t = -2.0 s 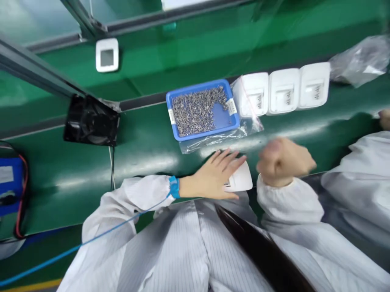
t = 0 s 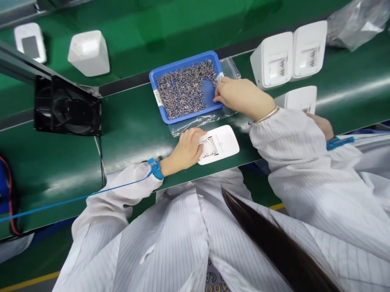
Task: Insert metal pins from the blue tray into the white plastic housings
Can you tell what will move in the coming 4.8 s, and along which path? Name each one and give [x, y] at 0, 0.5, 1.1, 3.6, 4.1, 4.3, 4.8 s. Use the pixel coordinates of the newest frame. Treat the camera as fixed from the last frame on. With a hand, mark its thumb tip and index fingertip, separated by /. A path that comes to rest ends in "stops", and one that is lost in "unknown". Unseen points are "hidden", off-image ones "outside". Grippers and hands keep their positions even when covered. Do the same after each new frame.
white plastic housing: [218, 144] [217, 145] [214, 142] [211, 151] [215, 146] [219, 145] [221, 151]
yellow pointed hand tool: hidden hidden hidden [213, 142] [212, 147] [210, 151] hidden
left hand: [203, 145]/[207, 135] [205, 143]/[207, 129] [206, 152]/[209, 152] [212, 149]/[219, 136] [212, 152]/[219, 133] [211, 153]/[218, 131] [230, 168]/[238, 135]
right hand: [217, 99]/[220, 96] [215, 116]/[213, 115] [209, 149]/[213, 150] [237, 126]/[211, 114] [207, 165]/[208, 164] [218, 183]/[214, 177] [219, 85]/[221, 83]

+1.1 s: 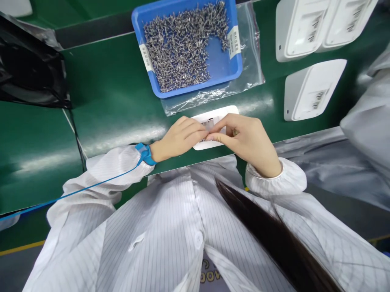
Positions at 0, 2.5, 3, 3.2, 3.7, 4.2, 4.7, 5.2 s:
white plastic housing: [214, 125] [210, 135] [215, 130] [220, 129] [221, 136] outside hidden hidden
yellow pointed hand tool: hidden [212, 125] [210, 131] [208, 135] hidden hidden hidden [240, 111]
left hand: [203, 137]/[206, 136] [209, 133]/[220, 117] [210, 136]/[220, 114] [208, 137]/[219, 112] [228, 156]/[243, 117] outside [221, 33]/[217, 21] [219, 53]/[220, 52]
right hand: [207, 133]/[211, 135] [248, 105]/[214, 86] [204, 152]/[204, 149] [214, 174]/[210, 164] [228, 44]/[231, 41] [214, 64]/[210, 64] [221, 57]/[223, 57] [224, 51]/[217, 57]

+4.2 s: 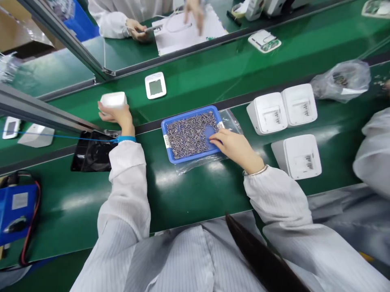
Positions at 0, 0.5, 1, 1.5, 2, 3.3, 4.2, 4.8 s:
white plastic housing: [113, 101] [58, 147] stops
left hand: [126, 84]/[107, 92] [212, 134]/[210, 125] [213, 140]/[214, 138] [216, 148]/[212, 147] [215, 150]/[212, 148] [211, 141]/[208, 140] [179, 163]/[173, 167] [180, 162]/[174, 161]
right hand: [212, 141]/[210, 139] [216, 139]/[218, 137] [215, 141]/[212, 140] [212, 148]/[212, 149] [213, 148]/[214, 151] [217, 144]/[218, 145] [195, 179]/[189, 172] [194, 180]/[186, 169]

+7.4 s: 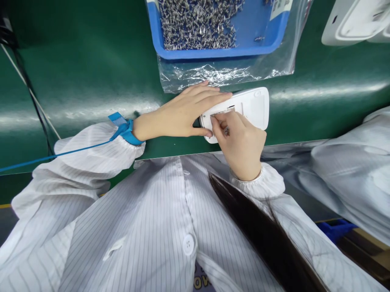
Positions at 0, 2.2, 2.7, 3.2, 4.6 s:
white plastic housing: [238, 114] [241, 121] hidden hidden hidden
left hand: [217, 141]/[234, 103] [227, 132]/[254, 88] unknown

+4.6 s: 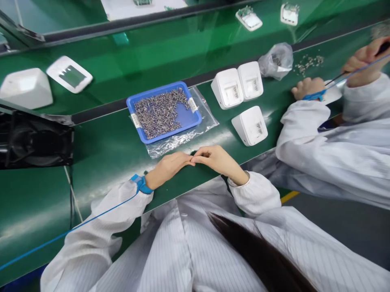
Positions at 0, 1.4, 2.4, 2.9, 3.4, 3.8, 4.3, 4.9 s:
white plastic housing: [250, 126] [204, 156] [203, 159] [198, 161] [200, 156] [198, 159] [168, 125] [35, 64]
yellow pointed hand tool: hidden hidden [214, 166] [192, 155] [188, 163] [208, 155] [210, 136] [212, 123]
left hand: [190, 165]/[194, 162] [195, 178]/[195, 147] [193, 161]/[193, 150] [193, 162]/[194, 146] [198, 167]/[196, 146] [205, 172]/[197, 139] [184, 151]/[140, 111] [143, 81]/[131, 59]
right hand: [191, 158]/[193, 161] [191, 162]/[193, 164] [215, 164]/[206, 170] [208, 128]/[189, 125] [183, 191]/[193, 187] [204, 176]/[209, 181] [184, 114]/[184, 111] [177, 114]/[179, 114]

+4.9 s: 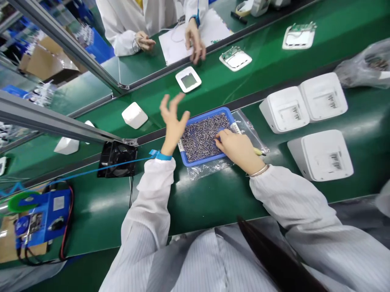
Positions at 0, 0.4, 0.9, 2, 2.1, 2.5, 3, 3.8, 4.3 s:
white plastic housing: [322, 155] [322, 155] [317, 152] [244, 185] [244, 185] [245, 184] [246, 186] [247, 187] [245, 194]
left hand: [189, 113]/[182, 97] [222, 144]/[221, 141] [234, 199]/[238, 195] [239, 217]/[237, 176] [240, 218]/[238, 177] [240, 214]/[239, 179] [238, 208]/[240, 180] [237, 206]/[239, 182] [234, 194]/[236, 182]
right hand: [217, 140]/[219, 138] [225, 137]/[223, 135] [318, 165]/[327, 160] [228, 193]/[232, 194] [229, 193]/[232, 194] [229, 194]/[233, 194] [232, 193]/[235, 193] [230, 193]/[233, 193] [255, 175]/[232, 185]

